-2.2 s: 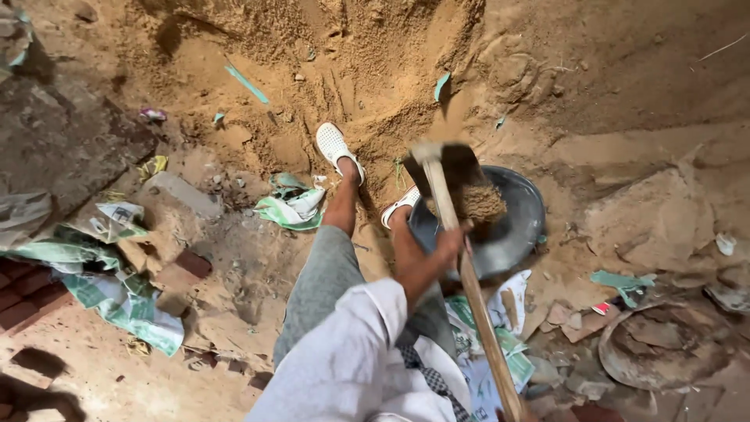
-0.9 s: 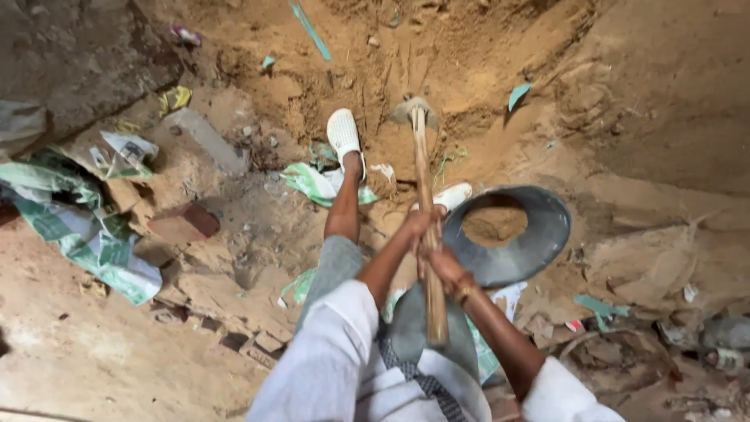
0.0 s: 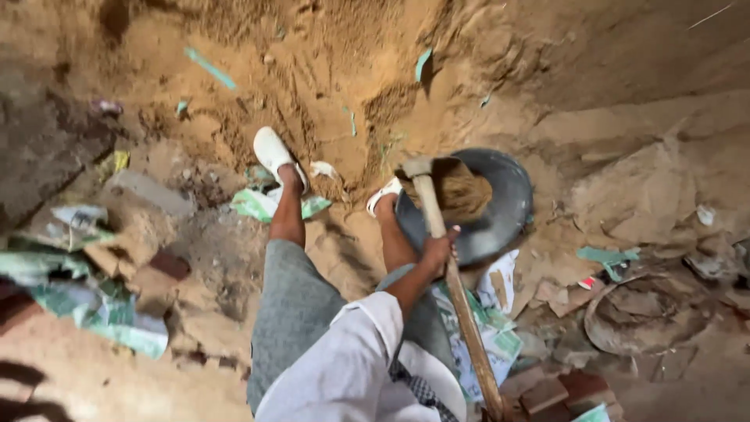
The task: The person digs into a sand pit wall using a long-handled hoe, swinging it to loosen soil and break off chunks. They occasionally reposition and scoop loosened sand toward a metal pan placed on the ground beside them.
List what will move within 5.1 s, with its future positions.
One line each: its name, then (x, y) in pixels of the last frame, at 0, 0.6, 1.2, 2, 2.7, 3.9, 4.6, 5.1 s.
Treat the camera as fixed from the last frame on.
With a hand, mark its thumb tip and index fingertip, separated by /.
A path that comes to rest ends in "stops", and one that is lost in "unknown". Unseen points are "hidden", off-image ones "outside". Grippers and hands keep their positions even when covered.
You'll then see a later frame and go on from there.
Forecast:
long wooden-handled hoe: (451, 267) (401, 122) (381, 207) (398, 213) (429, 223) (356, 194) (441, 246) (391, 212)
left hand: (455, 227)/(450, 238) (425, 136)/(420, 148) (398, 248)/(395, 250) (415, 200)/(414, 209) (435, 203)/(434, 216) (396, 218)/(401, 226) (438, 207)/(437, 218) (380, 174)/(386, 178)

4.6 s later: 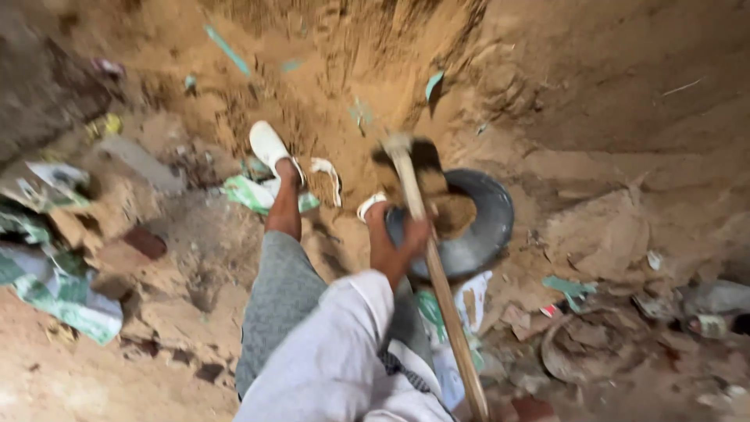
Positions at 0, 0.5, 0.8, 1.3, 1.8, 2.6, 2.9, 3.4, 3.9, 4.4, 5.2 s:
long wooden-handled hoe: (430, 249) (389, 209) (286, 193) (166, 232) (96, 196) outside hidden hidden outside outside hidden
left hand: (433, 212)/(430, 222) (385, 171)/(390, 176) (255, 135)/(262, 136) (164, 202)/(170, 205) (108, 166)/(110, 171) outside unknown

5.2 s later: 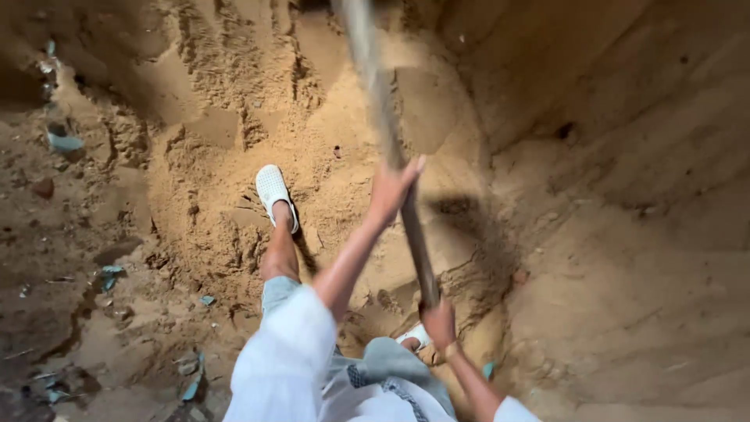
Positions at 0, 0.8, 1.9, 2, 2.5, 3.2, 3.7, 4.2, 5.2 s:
long wooden-handled hoe: (384, 129) (395, 179) (406, 245) (415, 167) (406, 93) (417, 261) (393, 276) (338, 85) (407, 273)
left hand: (421, 162)/(411, 174) (421, 252)/(421, 259) (427, 255)/(424, 268) (445, 199)/(437, 207) (416, 146)/(410, 144) (448, 315)/(450, 316) (411, 279)/(411, 286) (362, 107)/(357, 114) (423, 277)/(426, 283)
right hand: (425, 303)/(430, 300) (401, 293)/(402, 292) (446, 403)/(457, 396) (442, 347)/(453, 341) (407, 175)/(399, 171) (453, 404)/(461, 383) outside/(461, 402) (372, 228)/(380, 218) (471, 418)/(481, 390)

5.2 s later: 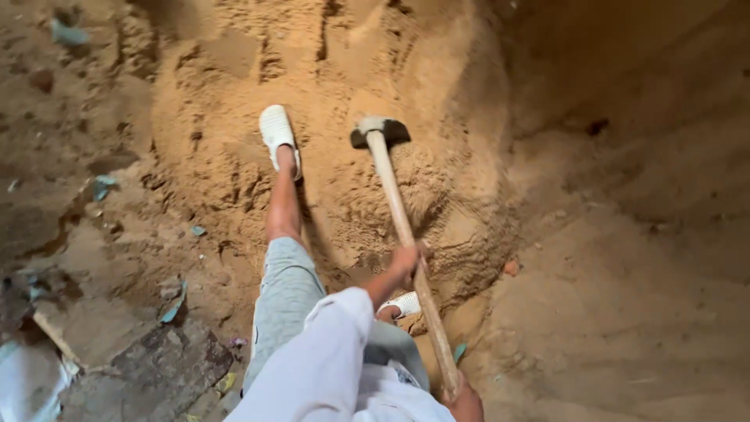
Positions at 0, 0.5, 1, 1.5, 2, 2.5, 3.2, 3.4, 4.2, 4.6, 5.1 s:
long wooden-handled hoe: (407, 240) (391, 208) outside (341, 115) (377, 195) (382, 199) (424, 247) (413, 244) (387, 253) (322, 276) (308, 276)
left hand: (423, 246)/(424, 253) (408, 207)/(405, 211) (354, 9)/(347, 14) (373, 170)/(369, 177) (392, 201)/(390, 206) (403, 203)/(399, 206) (443, 236)/(447, 240) (435, 221)/(435, 223) (425, 239)/(428, 243) (376, 264)/(378, 266) (370, 263)/(366, 269)
right hand: (442, 391)/(457, 367) (431, 364)/(448, 345) (344, 105)/(354, 94) (359, 208)/(360, 210) (407, 331)/(416, 315) (433, 351)/(445, 339) (510, 367)/(517, 343) (473, 369)/(493, 348) (422, 406)/(439, 385) (312, 415)/(329, 394) (293, 411)/(310, 393)

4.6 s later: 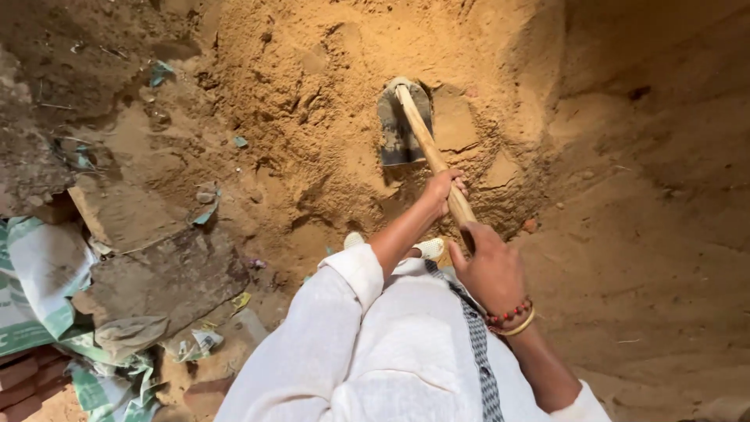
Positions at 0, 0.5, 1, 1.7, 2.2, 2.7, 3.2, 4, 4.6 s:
long wooden-handled hoe: (432, 155) (418, 154) (449, 139) (492, 169) (425, 177) (364, 203) (350, 201) (346, 175) (272, 157)
left hand: (459, 171)/(460, 174) (453, 170)/(448, 176) (466, 157)/(467, 161) (513, 183)/(502, 187) (471, 184)/(471, 188) (416, 217)/(415, 224) (403, 218)/(401, 223) (366, 174)/(371, 174) (272, 159)/(270, 161)
right hand: (453, 242)/(468, 227) (430, 242)/(447, 228) (491, 228)/(506, 205) (586, 279)/(591, 256) (506, 240)/(497, 220) (407, 289)/(406, 257) (377, 288)/(382, 256) (382, 179)/(374, 185) (291, 121)/(291, 127)

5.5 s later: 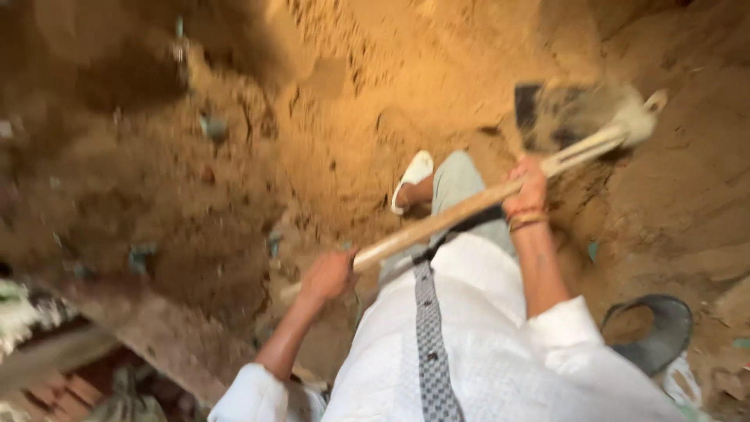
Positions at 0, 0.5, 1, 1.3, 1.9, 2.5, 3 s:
long wooden-handled hoe: (492, 196) (590, 140) (577, 101) (434, 100) (336, 60) (552, 127) (419, 55)
left hand: (355, 273)/(357, 249) (419, 157)/(423, 146) (456, 99)/(458, 99) (348, 72)/(344, 75) (197, 30)/(194, 32) (467, 114)/(472, 112) (328, 11)/(313, 9)
right hand: (523, 158)/(526, 168) (628, 141)/(624, 138) (622, 73)/(623, 71) (474, 119)/(476, 123) (384, 54)/(385, 62) (590, 139)/(584, 144) (425, 83)/(426, 88)

